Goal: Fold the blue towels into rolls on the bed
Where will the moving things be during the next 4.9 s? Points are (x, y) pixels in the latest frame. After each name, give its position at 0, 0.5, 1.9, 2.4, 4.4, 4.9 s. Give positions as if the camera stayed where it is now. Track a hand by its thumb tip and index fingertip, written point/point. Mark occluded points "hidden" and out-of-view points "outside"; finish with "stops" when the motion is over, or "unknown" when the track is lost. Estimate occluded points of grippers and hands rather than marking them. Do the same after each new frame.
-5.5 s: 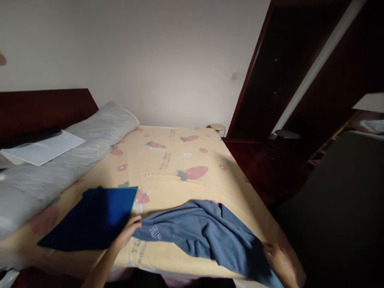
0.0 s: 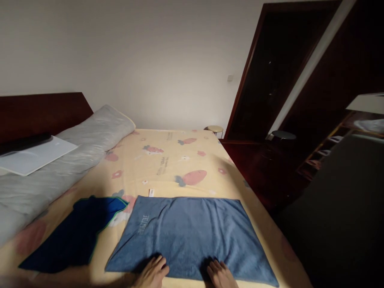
left hand: (155, 280)/(169, 271) (174, 253)/(179, 235) (143, 205)/(140, 199) (176, 222)/(178, 209) unknown
right hand: (213, 280)/(206, 273) (193, 257)/(191, 238) (232, 210)/(233, 205) (203, 216)/(205, 207) unknown

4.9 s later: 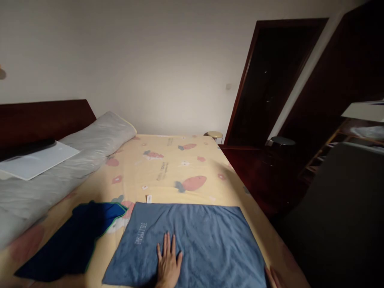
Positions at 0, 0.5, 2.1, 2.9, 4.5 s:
left hand: (177, 251)/(175, 234) (165, 243)/(164, 229) (134, 254)/(137, 238) (151, 215)/(150, 205) (182, 217)/(183, 207)

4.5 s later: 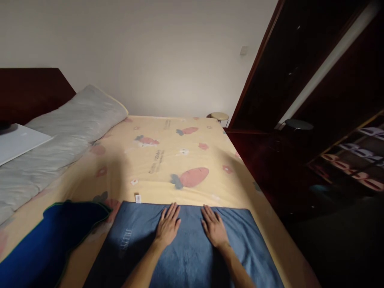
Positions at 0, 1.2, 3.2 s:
left hand: (177, 219)/(179, 207) (119, 266)/(119, 248) (134, 268)/(137, 248)

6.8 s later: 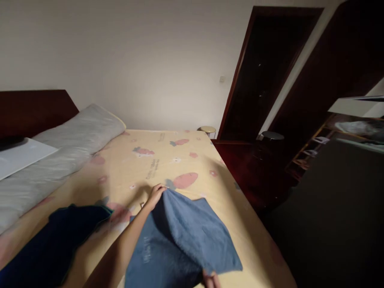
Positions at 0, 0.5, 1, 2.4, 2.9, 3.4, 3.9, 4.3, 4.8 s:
grey-blue towel with white lettering: (183, 238) (164, 230) (166, 260) (172, 243) (172, 242) (172, 242) (172, 242) (174, 246) (173, 242)
left hand: (165, 187)/(165, 192) (109, 199)/(110, 192) (122, 209)/(121, 203) outside (161, 265)/(166, 245) (163, 251)/(170, 233) (148, 217)/(151, 211) (150, 207)/(150, 207) (165, 207)/(167, 197)

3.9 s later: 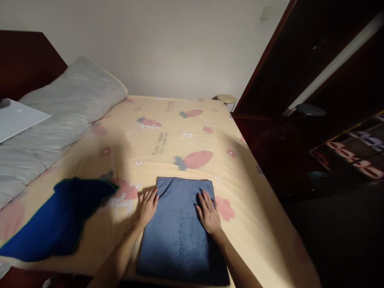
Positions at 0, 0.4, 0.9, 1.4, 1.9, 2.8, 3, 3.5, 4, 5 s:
left hand: (157, 196)/(159, 189) (157, 184)/(158, 185) (175, 187)/(177, 177) (164, 188)/(164, 178) (160, 228)/(164, 213) (143, 256)/(152, 242) (159, 244)/(169, 232) (178, 196)/(181, 183) (163, 189)/(164, 179) (155, 256)/(167, 247)
right hand: (198, 207)/(198, 194) (189, 198)/(189, 187) (185, 194)/(185, 184) (202, 193)/(206, 184) (200, 234)/(202, 218) (216, 262)/(212, 244) (204, 235)/(203, 220) (185, 198)/(184, 187) (207, 191)/(210, 183) (210, 256)/(204, 243)

